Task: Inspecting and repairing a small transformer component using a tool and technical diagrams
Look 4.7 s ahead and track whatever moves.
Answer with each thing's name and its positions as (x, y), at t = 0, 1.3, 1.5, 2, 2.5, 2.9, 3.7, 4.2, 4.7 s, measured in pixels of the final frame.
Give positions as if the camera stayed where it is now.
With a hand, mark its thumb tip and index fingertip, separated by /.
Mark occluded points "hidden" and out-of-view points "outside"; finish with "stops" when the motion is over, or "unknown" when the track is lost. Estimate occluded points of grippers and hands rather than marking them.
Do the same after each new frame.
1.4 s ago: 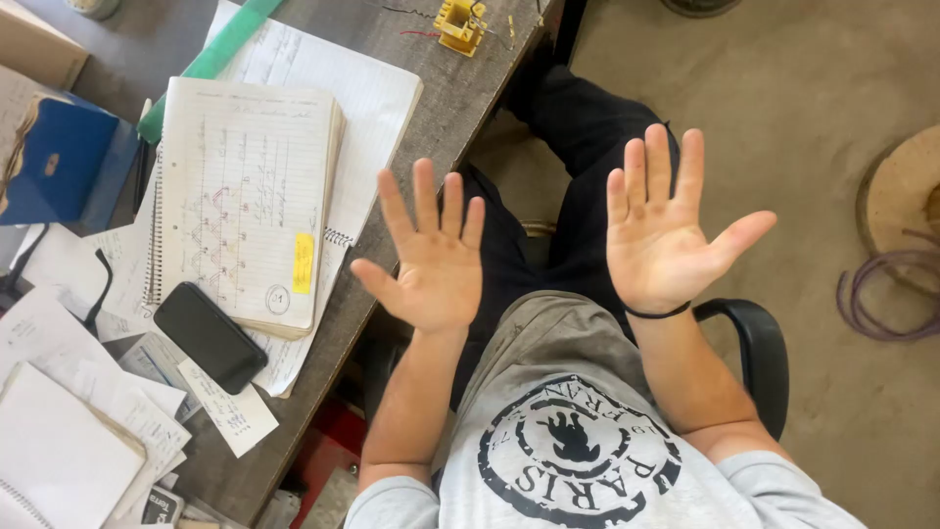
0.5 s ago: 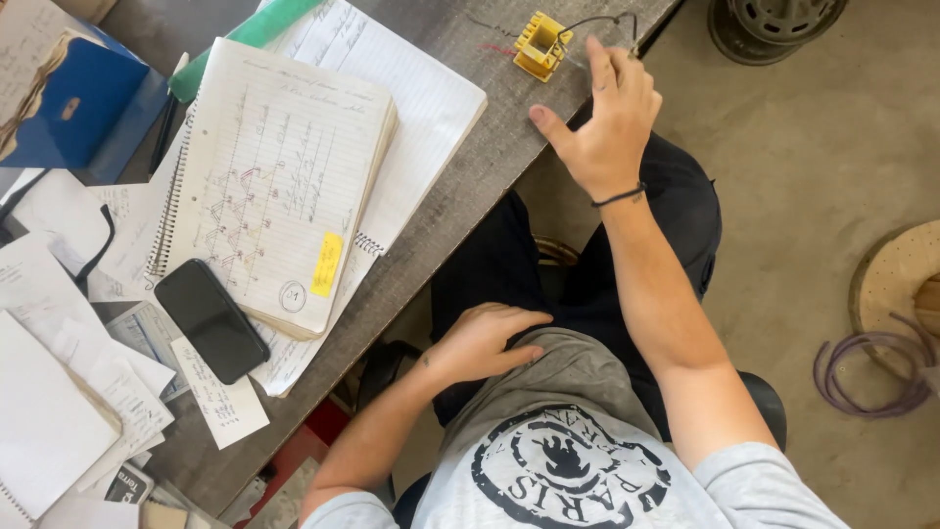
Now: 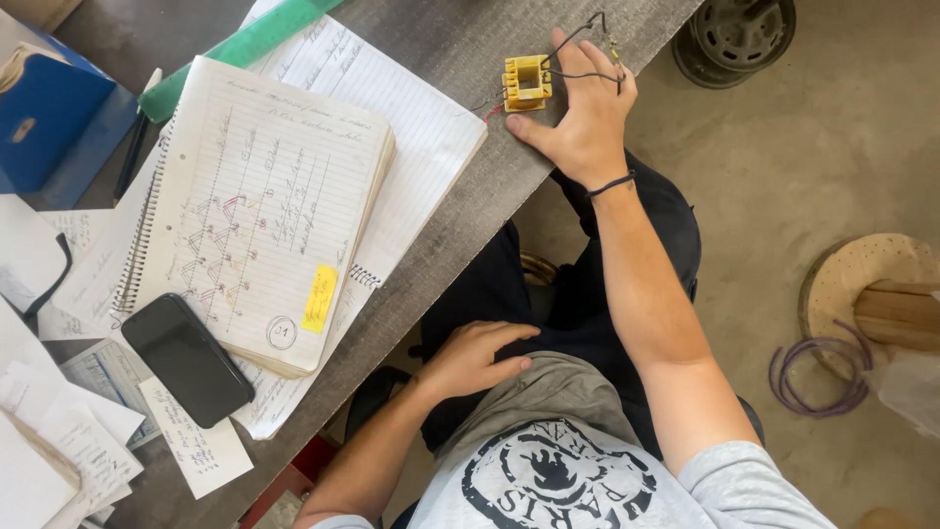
small yellow transformer with wires: (527, 82) (503, 343) (506, 343) (498, 333) (486, 332) (499, 326) (608, 305) (800, 294) (818, 288)
left hand: (528, 360)/(539, 331) (524, 355)/(509, 316) (522, 354)/(510, 315) (514, 341)/(498, 303) (504, 338)/(488, 305) (514, 327)/(506, 305) (615, 279)/(619, 296) (820, 288)/(812, 297) (834, 319)/(817, 313)
right hand: (507, 121)/(553, 35) (534, 380)/(556, 344) (529, 363)/(534, 352) (573, 390)/(578, 367) (516, 371)/(527, 344) (512, 387)/(514, 383) (679, 467)/(718, 436) unknown

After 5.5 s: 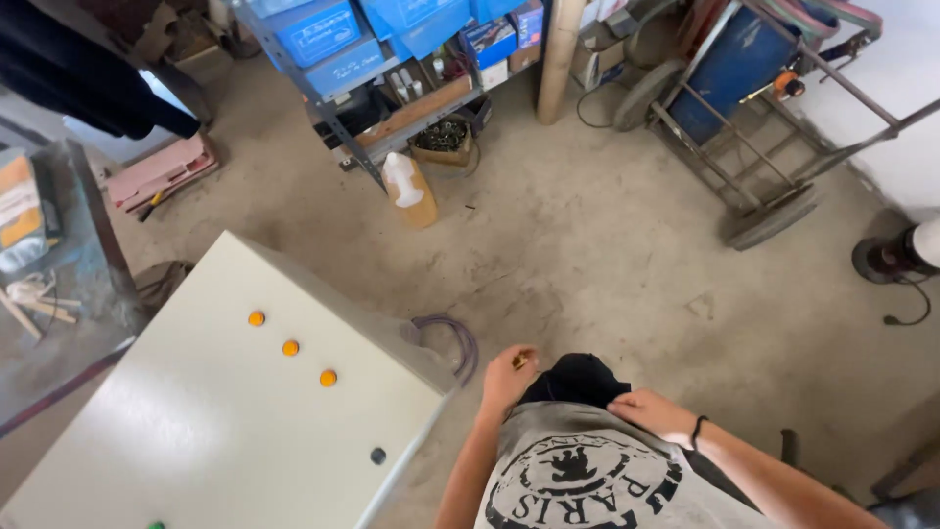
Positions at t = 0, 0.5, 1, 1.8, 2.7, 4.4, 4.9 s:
small yellow transformer with wires: (520, 360) (439, 232) (465, 132) hidden outside (553, 14) (614, 60)
left hand: (534, 361)/(536, 352) (427, 214)/(431, 218) (464, 112)/(464, 123) (597, 13)/(587, 23) (572, 4)/(560, 9) (566, 11)/(559, 24) unknown
right hand: (608, 406)/(612, 423) (596, 276)/(592, 281) (578, 181)/(563, 174) (673, 58)/(663, 89) (733, 78)/(728, 89) outside unknown

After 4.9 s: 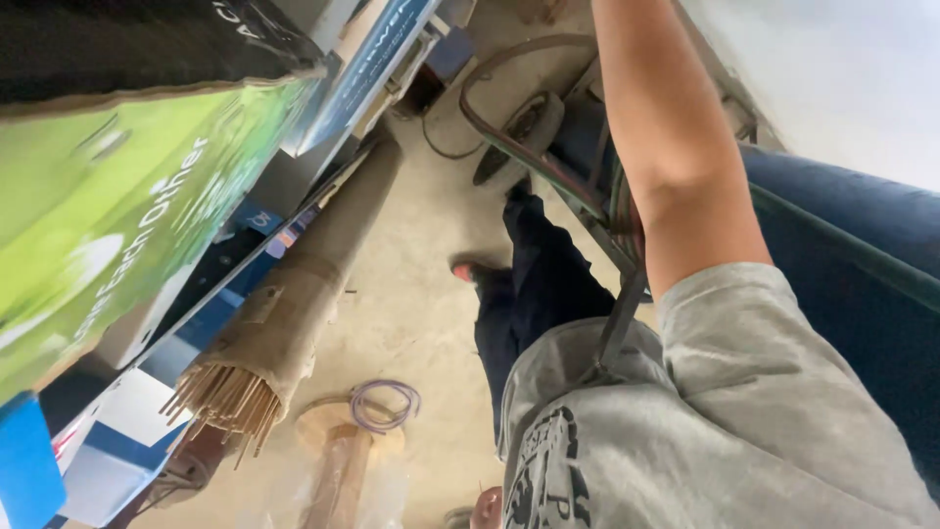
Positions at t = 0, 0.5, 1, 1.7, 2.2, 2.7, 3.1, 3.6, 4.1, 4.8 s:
small yellow transformer with wires: (436, 471) (521, 498) outside outside outside outside outside outside outside outside

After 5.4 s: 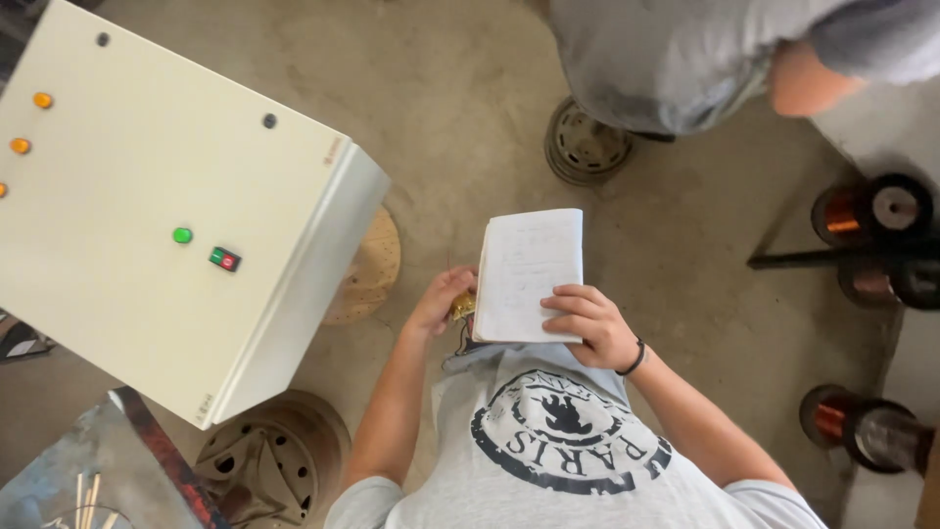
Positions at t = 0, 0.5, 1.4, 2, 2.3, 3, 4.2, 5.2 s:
small yellow transformer with wires: (463, 306) (464, 112) outside outside outside outside outside outside
orange-covered notebook: (530, 275) (488, 49) outside outside outside outside outside outside
left hand: (473, 273)/(481, 270) (477, 101)/(476, 84) outside outside outside outside outside outside
right hand: (564, 327)/(545, 326) (476, 105)/(516, 43) outside outside outside outside outside outside

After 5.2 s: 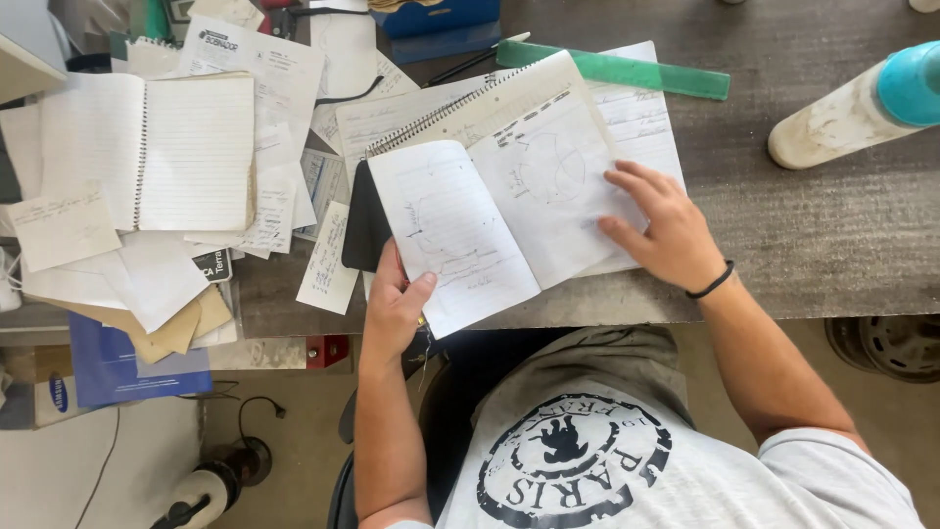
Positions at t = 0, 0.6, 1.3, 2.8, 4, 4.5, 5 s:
small yellow transformer with wires: (420, 320) (384, 370) (431, 353) (447, 343) (535, 351) (529, 358) (454, 372)
orange-covered notebook: (502, 210) (506, 214) (517, 192) (517, 213) (621, 185) (562, 180) (502, 215)
left hand: (433, 275)/(423, 227) (369, 346)/(351, 297) (426, 321)/(410, 295) (454, 302)/(459, 302) (557, 321)/(547, 249) (551, 327)/(526, 255) (433, 355)/(455, 294)
right hand: (603, 222)/(609, 171) (562, 287)/(556, 208) (556, 280)/(537, 233) (589, 304)/(596, 297) (649, 227)/(665, 184) (611, 256)/(634, 213) (494, 335)/(478, 292)

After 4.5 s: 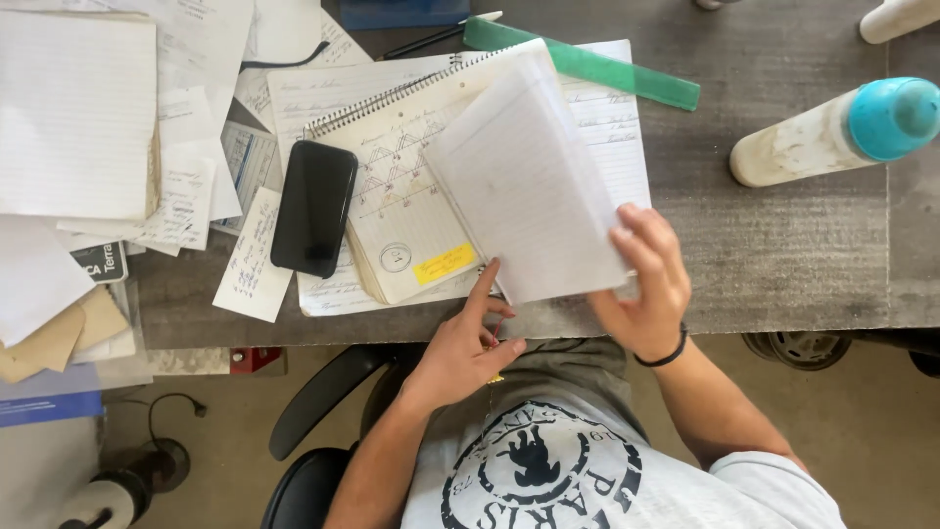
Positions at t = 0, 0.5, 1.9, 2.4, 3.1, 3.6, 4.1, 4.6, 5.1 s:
small yellow transformer with wires: (495, 378) (416, 400) (396, 371) (462, 351) (414, 322) (437, 309) (525, 382) (521, 363) (526, 372)
orange-covered notebook: (532, 184) (470, 221) (495, 208) (517, 211) (608, 224) (610, 224) (609, 215) stops
black swivel chair with armrests: (345, 441) (345, 441) (345, 441) (345, 441) (345, 441) (345, 441) (469, 515) outside (441, 519)
left hand: (519, 346)/(494, 265) (393, 384)/(416, 308) (394, 332)/(345, 277) (498, 344)/(487, 290) (368, 277)/(438, 252) (453, 260)/(488, 270) (566, 377)/(577, 385) (551, 355)/(572, 359) (571, 359)/(594, 354)
right hand: (583, 273)/(612, 232) (461, 359)/(445, 312) (527, 301)/(532, 257) (514, 324)/(515, 252) (571, 236)/(581, 217) (523, 294)/(519, 282) (629, 516)/outside outside (612, 517)/outside

